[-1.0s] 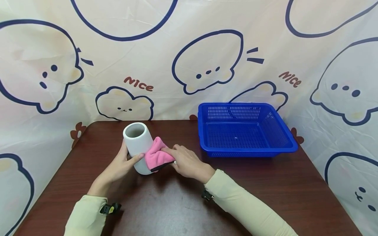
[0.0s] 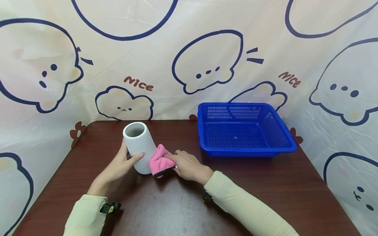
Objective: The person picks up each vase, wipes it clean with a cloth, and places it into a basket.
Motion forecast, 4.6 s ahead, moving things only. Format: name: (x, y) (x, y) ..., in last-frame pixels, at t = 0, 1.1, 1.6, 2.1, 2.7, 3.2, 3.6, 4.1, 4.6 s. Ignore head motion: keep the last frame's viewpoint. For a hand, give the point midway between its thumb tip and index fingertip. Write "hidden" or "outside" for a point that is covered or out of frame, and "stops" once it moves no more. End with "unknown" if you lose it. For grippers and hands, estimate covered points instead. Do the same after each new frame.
pink cloth with black trim: (161, 161) (162, 164) (162, 165) (164, 164) (165, 158) (166, 148) (166, 142) (163, 138) (159, 136)
right hand: (165, 162) (165, 166) (166, 165) (169, 164) (170, 157) (172, 148) (174, 143) (172, 139) (167, 136)

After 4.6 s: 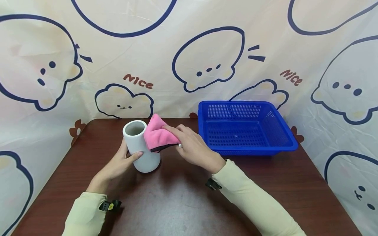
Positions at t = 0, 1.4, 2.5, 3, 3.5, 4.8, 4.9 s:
pink cloth with black trim: (159, 134) (152, 135) (152, 136) (152, 137) (153, 139) (155, 146) (156, 148)
right hand: (168, 135) (159, 137) (157, 139) (157, 140) (158, 142) (159, 150) (160, 151)

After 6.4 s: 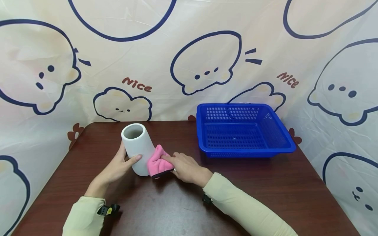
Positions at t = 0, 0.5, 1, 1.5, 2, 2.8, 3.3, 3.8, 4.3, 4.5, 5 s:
pink cloth with black trim: (159, 163) (159, 164) (160, 165) (160, 166) (160, 167) (165, 164) (166, 156) (164, 145) (161, 141) (161, 139) (156, 139)
right hand: (162, 164) (163, 165) (163, 167) (163, 169) (164, 168) (169, 163) (170, 155) (170, 145) (168, 141) (168, 139) (163, 138)

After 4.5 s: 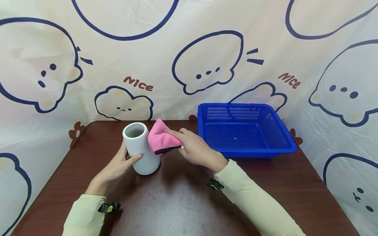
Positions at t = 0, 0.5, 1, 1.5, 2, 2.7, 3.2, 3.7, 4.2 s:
pink cloth with black trim: (162, 138) (157, 138) (154, 138) (153, 139) (153, 141) (155, 145) (155, 147) (156, 149) (157, 151)
right hand: (169, 138) (164, 138) (161, 138) (158, 140) (159, 142) (160, 146) (160, 148) (161, 151) (161, 153)

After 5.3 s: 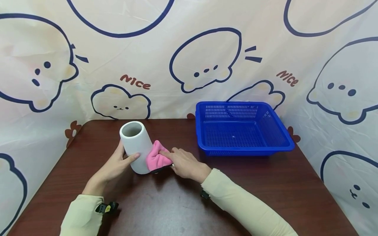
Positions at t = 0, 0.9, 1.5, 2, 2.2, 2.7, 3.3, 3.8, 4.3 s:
pink cloth with black trim: (158, 157) (158, 160) (159, 163) (160, 164) (160, 165) (160, 165) (160, 165) (160, 166) (162, 163)

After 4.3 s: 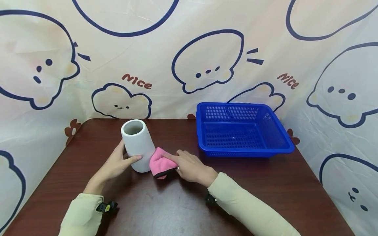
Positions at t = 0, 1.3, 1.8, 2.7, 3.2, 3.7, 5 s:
pink cloth with black trim: (162, 163) (152, 139) (153, 142) (157, 154) (160, 160) (161, 163) (164, 153)
right hand: (166, 160) (159, 139) (158, 144) (161, 154) (163, 160) (164, 162) (168, 149)

